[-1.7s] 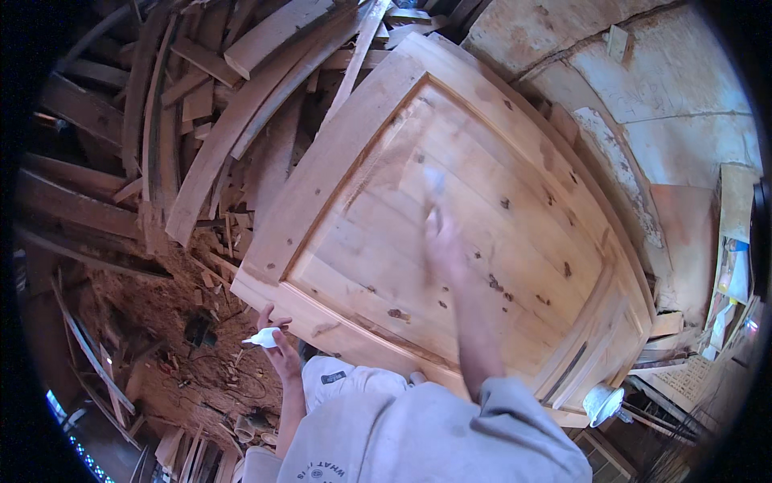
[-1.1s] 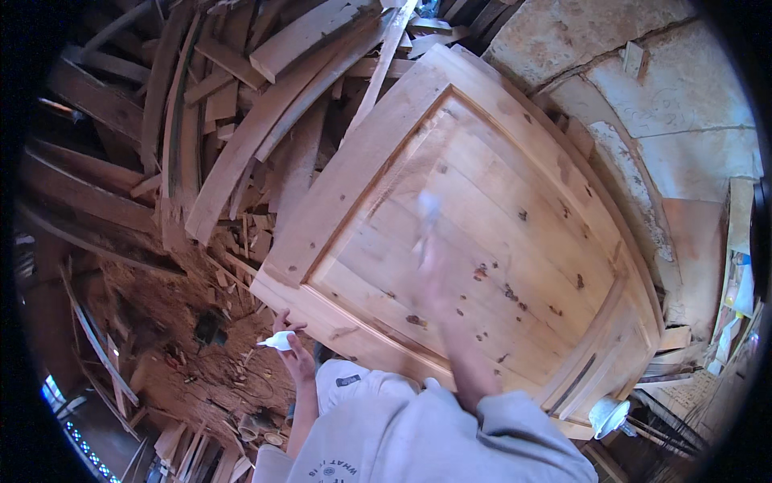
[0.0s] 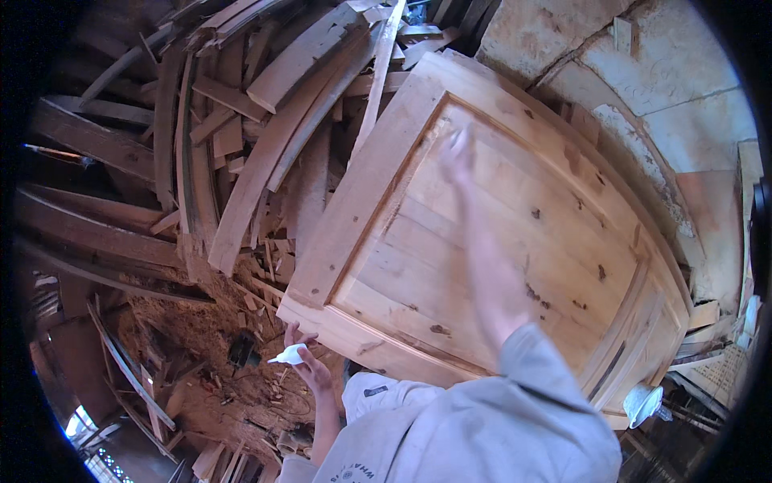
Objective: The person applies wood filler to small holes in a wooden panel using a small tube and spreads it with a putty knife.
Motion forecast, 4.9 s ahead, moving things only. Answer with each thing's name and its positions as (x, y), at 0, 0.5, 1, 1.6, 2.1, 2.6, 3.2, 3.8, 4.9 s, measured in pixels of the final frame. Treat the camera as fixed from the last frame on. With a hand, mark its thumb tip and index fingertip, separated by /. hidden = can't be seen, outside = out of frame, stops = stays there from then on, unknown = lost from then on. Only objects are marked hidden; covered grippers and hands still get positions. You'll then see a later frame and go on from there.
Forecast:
metal putty knife: (456, 135) (507, 276) (499, 383) (486, 414) (479, 422) (493, 437) (520, 423) (542, 431) hidden
small white filler squeeze bottle: (289, 355) (294, 361) (325, 333) (353, 403) (417, 451) (474, 428) (510, 433) (537, 442) (554, 398)
left hand: (292, 356)/(288, 335) (303, 355)/(297, 333) (338, 334)/(340, 309) (364, 412)/(364, 382) (429, 455)/(433, 437) (479, 438)/(481, 427) (519, 438)/(519, 425) (539, 452)/(533, 433) (452, 438)/(445, 434)
right hand: (432, 138)/(442, 125) (500, 297)/(503, 289) (484, 397)/(487, 399) (471, 423)/(474, 425) (466, 431)/(467, 431) (484, 448)/(481, 446) (515, 450)/(522, 437) (539, 448)/(539, 440) (554, 401)/(554, 396)

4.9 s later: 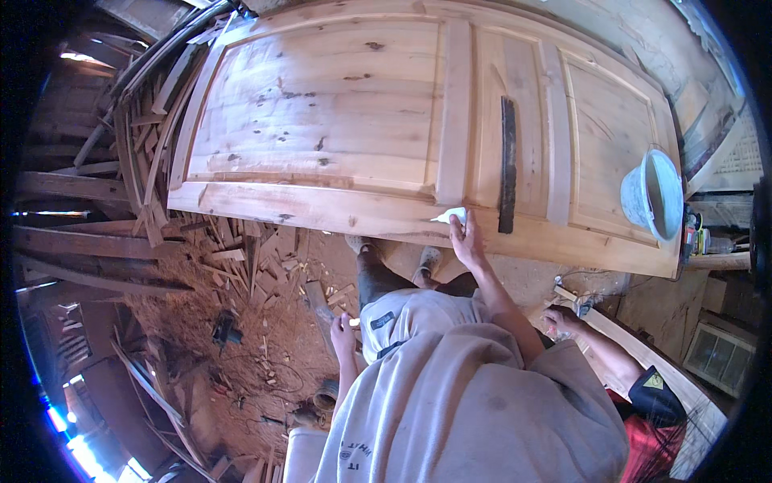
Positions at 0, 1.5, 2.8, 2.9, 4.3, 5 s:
small white filler squeeze bottle: (452, 216) (468, 220) (444, 232) (431, 240) (396, 207) (281, 299)
left hand: (345, 315)/(345, 317) (337, 310)/(338, 312) (368, 285)/(368, 273) (377, 283)/(376, 268) (410, 209)/(422, 200) (280, 288)/(290, 286)
right hand: (451, 217)/(456, 216) (467, 221)/(472, 221) (451, 234)/(443, 230) (444, 239)/(435, 236) (473, 211)/(467, 210) (463, 171)/(468, 173)

